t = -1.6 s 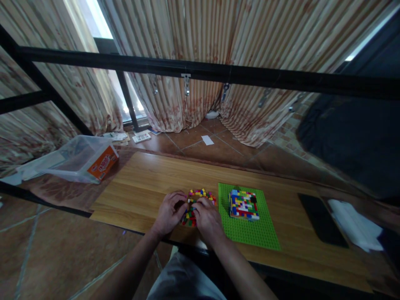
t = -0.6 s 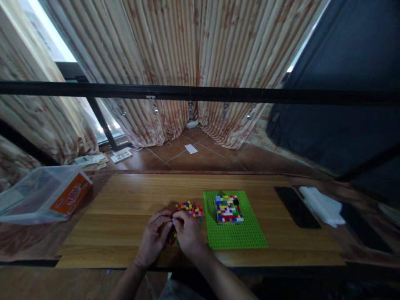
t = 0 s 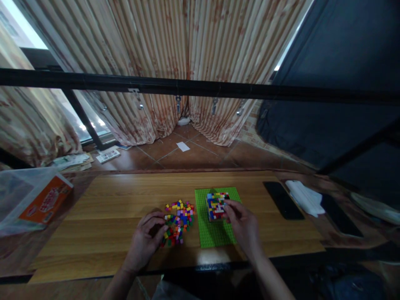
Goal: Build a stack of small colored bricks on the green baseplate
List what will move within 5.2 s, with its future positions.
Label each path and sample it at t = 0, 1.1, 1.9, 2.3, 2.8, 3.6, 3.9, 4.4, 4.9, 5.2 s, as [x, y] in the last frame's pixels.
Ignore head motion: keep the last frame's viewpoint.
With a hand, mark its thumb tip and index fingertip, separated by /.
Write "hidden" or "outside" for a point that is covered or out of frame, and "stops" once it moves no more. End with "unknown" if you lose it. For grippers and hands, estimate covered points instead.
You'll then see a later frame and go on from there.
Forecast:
small red brick: hidden hidden hidden hidden [179, 229] [173, 220] [187, 216] [230, 201] [220, 199] [220, 200]
right hand: [226, 207]/[223, 203] [223, 197]/[227, 193] [229, 205]/[232, 201] [175, 248]/[170, 244] [182, 230]/[180, 231] [175, 221]/[171, 220] [189, 221]/[186, 216] [232, 204]/[229, 199] [222, 200]/[219, 198] [223, 198]/[229, 193]

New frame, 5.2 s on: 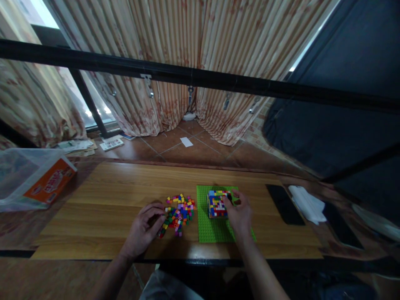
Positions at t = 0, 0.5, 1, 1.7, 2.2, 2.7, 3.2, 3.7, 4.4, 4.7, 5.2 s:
small green brick: hidden hidden hidden hidden [177, 213] [220, 196] [220, 196] [219, 194] hidden hidden hidden
left hand: [165, 218]/[166, 216] [165, 217]/[165, 217] [164, 218]/[166, 218] [164, 218]/[166, 217] [164, 217]/[165, 217] [164, 216]/[166, 218] [164, 217]/[165, 217] [165, 217]/[166, 217] [164, 218]/[166, 217] [167, 213]/[171, 212] [178, 207]/[180, 207]
right hand: [225, 196]/[231, 191] [223, 195]/[226, 192] [225, 209]/[225, 205] [173, 225]/[170, 227] [179, 219]/[175, 221] [224, 196]/[220, 197] [225, 195]/[222, 195] [222, 190]/[223, 186] [224, 193]/[225, 188] [253, 209]/[252, 205] [256, 215]/[255, 213]

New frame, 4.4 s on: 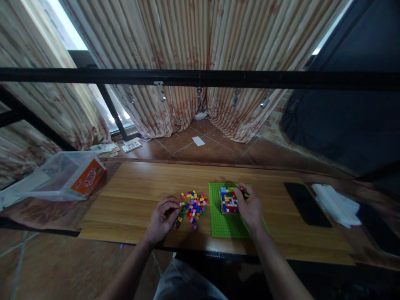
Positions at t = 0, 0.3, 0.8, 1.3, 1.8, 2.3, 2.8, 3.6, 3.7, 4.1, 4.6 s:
small colored brick: hidden hidden hidden [192, 196] [216, 198] [231, 195] hidden hidden hidden hidden hidden
left hand: [179, 211]/[180, 210] [181, 206]/[185, 206] [191, 202]/[193, 202] [191, 200]/[192, 203] [214, 198]/[216, 201] [226, 195]/[227, 196] [234, 195]/[235, 198] [229, 199]/[236, 198] [230, 199]/[236, 197] [207, 209]/[213, 203] [201, 212]/[197, 206]
right hand: [237, 189]/[237, 185] [269, 206]/[268, 203] [272, 213]/[271, 211] [273, 214]/[269, 212] [273, 213]/[269, 212] [273, 213]/[268, 211] [273, 212]/[268, 211] [273, 213]/[268, 212] stops

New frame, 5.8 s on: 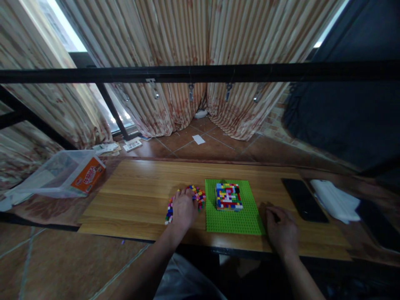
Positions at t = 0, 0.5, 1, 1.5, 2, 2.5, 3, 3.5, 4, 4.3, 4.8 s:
small pink brick: hidden [190, 194] [191, 194] [191, 198] [194, 207] hidden hidden hidden hidden hidden hidden
dark blue brick: hidden hidden hidden hidden hidden [190, 219] [184, 216] [184, 205] [187, 198] [189, 196] [184, 199]
left hand: [193, 200]/[193, 197] [194, 197]/[195, 197] [197, 193]/[197, 197] [197, 195]/[197, 200] [200, 212]/[194, 213] [197, 223]/[194, 217] [189, 219]/[186, 214] [189, 207]/[186, 202] [190, 201]/[188, 195] [193, 198]/[191, 197] [190, 201]/[188, 198]
right hand: [269, 210]/[267, 210] [269, 210]/[267, 209] [268, 210]/[266, 210] [268, 210]/[265, 209] [250, 207]/[246, 203] [194, 220]/[188, 218] [187, 212]/[185, 222] [186, 202]/[184, 207] [187, 196]/[186, 198] [191, 195]/[189, 197] [197, 198]/[191, 195]

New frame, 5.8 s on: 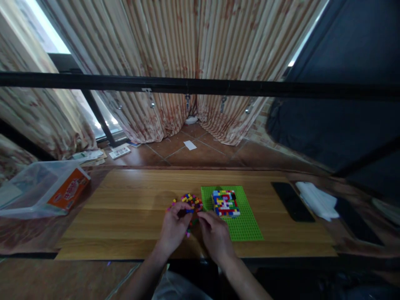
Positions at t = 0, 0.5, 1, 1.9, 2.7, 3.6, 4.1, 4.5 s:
dark blue brick: [189, 212] [214, 199] [217, 195] hidden hidden hidden hidden hidden
left hand: [194, 214]/[192, 211] [215, 199]/[217, 198] [215, 196]/[219, 197] [218, 199]/[218, 202] [166, 221]/[168, 215] [174, 227]/[172, 217] [165, 223]/[170, 214] [168, 220]/[170, 218]
right hand: [203, 219]/[194, 216] [268, 226]/[264, 222] [266, 220]/[261, 216] [266, 220]/[262, 218] [267, 224]/[264, 220] stops

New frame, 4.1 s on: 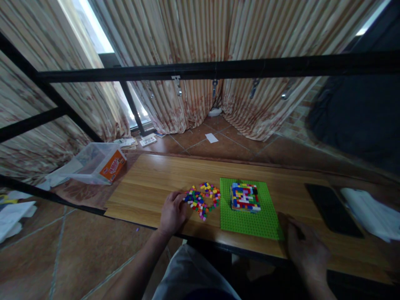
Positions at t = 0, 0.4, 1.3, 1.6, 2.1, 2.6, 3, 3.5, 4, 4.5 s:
small blue brick: [184, 200] [185, 198] [175, 193] [176, 196] [178, 199] [177, 200] [180, 199] [184, 198] hidden hidden
left hand: [183, 203]/[188, 197] [186, 202]/[188, 200] [177, 195]/[176, 193] [184, 199]/[179, 197] [188, 202]/[186, 201] [184, 203]/[186, 200] [184, 200]/[188, 199] [188, 200]/[192, 196] [186, 201]/[189, 198] [186, 199]/[190, 199]

